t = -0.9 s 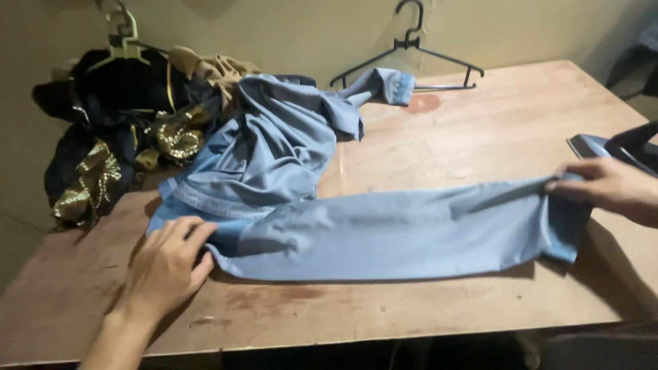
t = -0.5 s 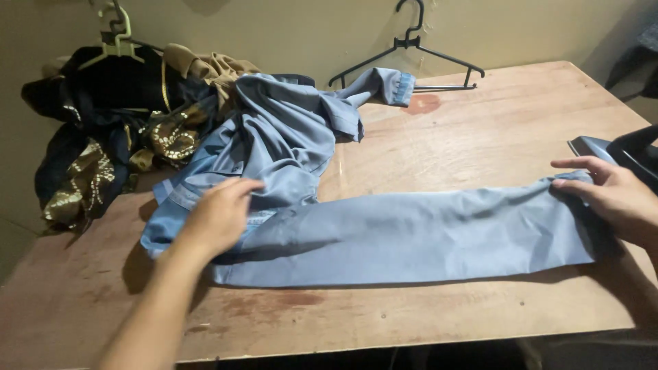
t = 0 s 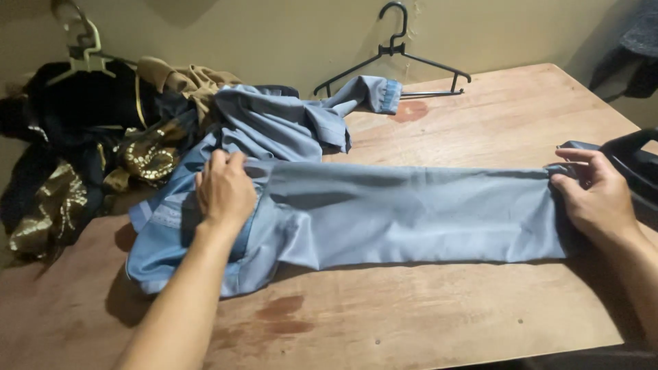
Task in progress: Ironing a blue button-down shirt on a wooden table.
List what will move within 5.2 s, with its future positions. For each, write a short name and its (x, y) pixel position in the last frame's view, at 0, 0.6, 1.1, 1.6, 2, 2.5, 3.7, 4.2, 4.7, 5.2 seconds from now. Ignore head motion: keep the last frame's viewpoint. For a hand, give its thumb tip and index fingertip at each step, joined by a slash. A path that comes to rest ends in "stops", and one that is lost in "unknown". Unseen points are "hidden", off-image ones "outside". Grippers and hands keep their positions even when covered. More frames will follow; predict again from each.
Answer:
blue button-down shirt: (288, 190) (294, 200) (294, 202) (296, 204) (305, 197) stops
black clothes iron: (632, 166) (632, 166) (632, 166) (632, 166) (632, 166) (632, 166) (632, 166) (632, 166) outside outside
left hand: (246, 176)/(250, 162) (278, 284)/(260, 230) (229, 303)/(223, 308) (309, 241)/(304, 216) (339, 254)/(322, 210) (359, 247)/(323, 197) (404, 247)/(391, 202) (536, 229)/(519, 189) (544, 233)/(527, 188) (542, 234)/(514, 183)
right hand: (554, 176)/(559, 154) (504, 229)/(500, 187) (498, 238)/(495, 188) (453, 249)/(450, 188) (469, 238)/(473, 179) (450, 249)/(452, 191) (506, 210)/(515, 172) (633, 159)/outside (638, 145)/outside (574, 166)/(619, 172)

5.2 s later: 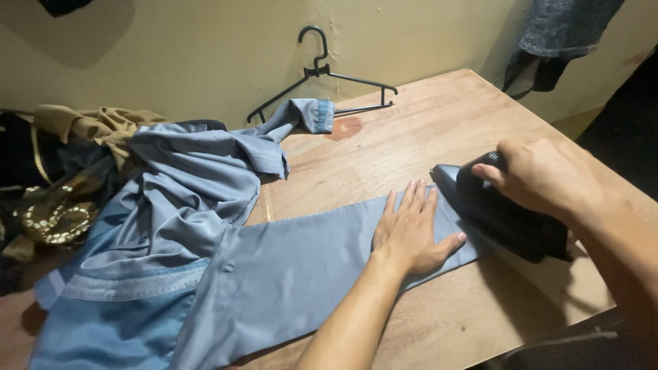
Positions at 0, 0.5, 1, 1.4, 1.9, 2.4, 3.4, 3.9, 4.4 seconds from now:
black clothes iron: (499, 209) (487, 210) (485, 217) (475, 232) (372, 289) (344, 296) (277, 288) (261, 295) (236, 305)
left hand: (462, 236)/(433, 189) (425, 237)/(405, 201) (419, 242)/(395, 198) (387, 227)/(375, 197) (302, 306)/(269, 248) (246, 308)/(233, 262) (186, 301)/(201, 277) (171, 303)/(201, 276) (167, 305)/(196, 277)
right hand: (475, 169)/(513, 168) (461, 175)/(493, 174) (458, 173)/(491, 172) (459, 198)/(479, 183) (361, 247)/(382, 227) (342, 261)/(367, 241) (257, 256)/(289, 232) (235, 263)/(267, 237) (221, 269)/(252, 241)

